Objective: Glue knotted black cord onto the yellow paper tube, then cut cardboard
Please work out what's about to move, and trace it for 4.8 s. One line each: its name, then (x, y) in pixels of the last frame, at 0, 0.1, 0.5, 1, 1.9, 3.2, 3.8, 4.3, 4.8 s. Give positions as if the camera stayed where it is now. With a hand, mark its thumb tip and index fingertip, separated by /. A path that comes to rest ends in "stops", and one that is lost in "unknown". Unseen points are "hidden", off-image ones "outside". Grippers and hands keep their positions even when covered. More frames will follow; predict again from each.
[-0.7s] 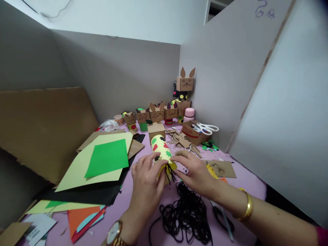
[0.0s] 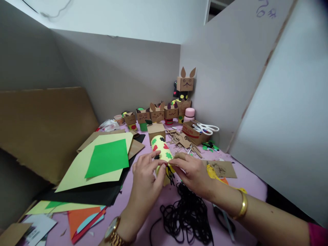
left hand: (163, 165)/(168, 164) (163, 164)/(168, 164) (161, 162)/(163, 161) (159, 170)/(162, 158) (168, 164)/(172, 156) (155, 175)/(158, 163) unknown
right hand: (174, 166)/(167, 165) (174, 166)/(167, 165) (175, 166)/(167, 166) (176, 167)/(167, 160) (176, 167)/(170, 158) (188, 166)/(182, 160) outside outside outside

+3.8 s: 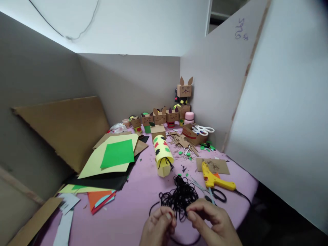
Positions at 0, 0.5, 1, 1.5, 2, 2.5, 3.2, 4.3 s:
right hand: (189, 213)/(185, 216) outside/(191, 237) outside outside outside (208, 232)/outside (185, 188)/(182, 188) (175, 161)/(161, 156)

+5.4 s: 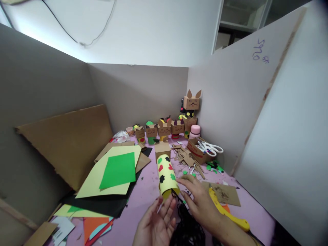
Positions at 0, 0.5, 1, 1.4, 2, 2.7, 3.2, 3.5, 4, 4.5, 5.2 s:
left hand: (160, 202)/(161, 198) (160, 202)/(160, 198) (176, 195)/(173, 202) (170, 193)/(167, 201) (179, 193)/(177, 199) (177, 194)/(175, 203) (178, 193)/(174, 203) (178, 194)/(174, 203) (171, 196)/(173, 205) (159, 201)/(157, 201) (173, 201)/(171, 210)
right hand: (185, 192)/(175, 181) (180, 196)/(177, 202) (176, 195)/(179, 201) (181, 188)/(184, 193) (181, 190)/(181, 200) (179, 193)/(181, 196) (181, 191)/(184, 194) (179, 191)/(179, 196) (183, 183)/(185, 192) (186, 182)/(188, 192) (181, 189)/(183, 199)

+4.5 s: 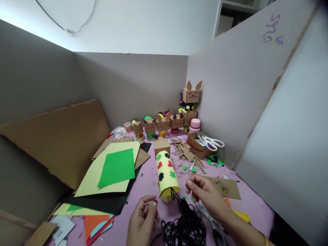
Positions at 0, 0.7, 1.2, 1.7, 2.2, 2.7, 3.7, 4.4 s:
left hand: (159, 200)/(157, 199) (173, 200)/(171, 208) (172, 202)/(170, 210) (170, 199)/(168, 201) (174, 201)/(174, 206) (178, 204)/(183, 200) (174, 192)/(173, 199) (169, 193)/(168, 203)
right hand: (186, 181)/(188, 190) (181, 188)/(183, 198) (181, 197)/(182, 206) (183, 199)/(184, 209) (180, 199)/(180, 203) (176, 197)/(179, 201) (178, 194)/(179, 201) (180, 202)/(180, 205)

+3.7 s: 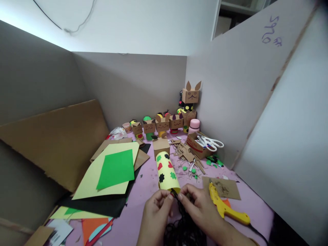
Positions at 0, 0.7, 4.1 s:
yellow paper tube figure with colored cutouts: (167, 173) (167, 173) (143, 157)
knotted black cord: (173, 193) (173, 195) (128, 152)
left hand: (174, 194)/(174, 201) (169, 195)/(169, 205) (139, 188)/(126, 183)
right hand: (178, 196)/(179, 203) (180, 204)/(180, 207) (162, 152)/(169, 151)

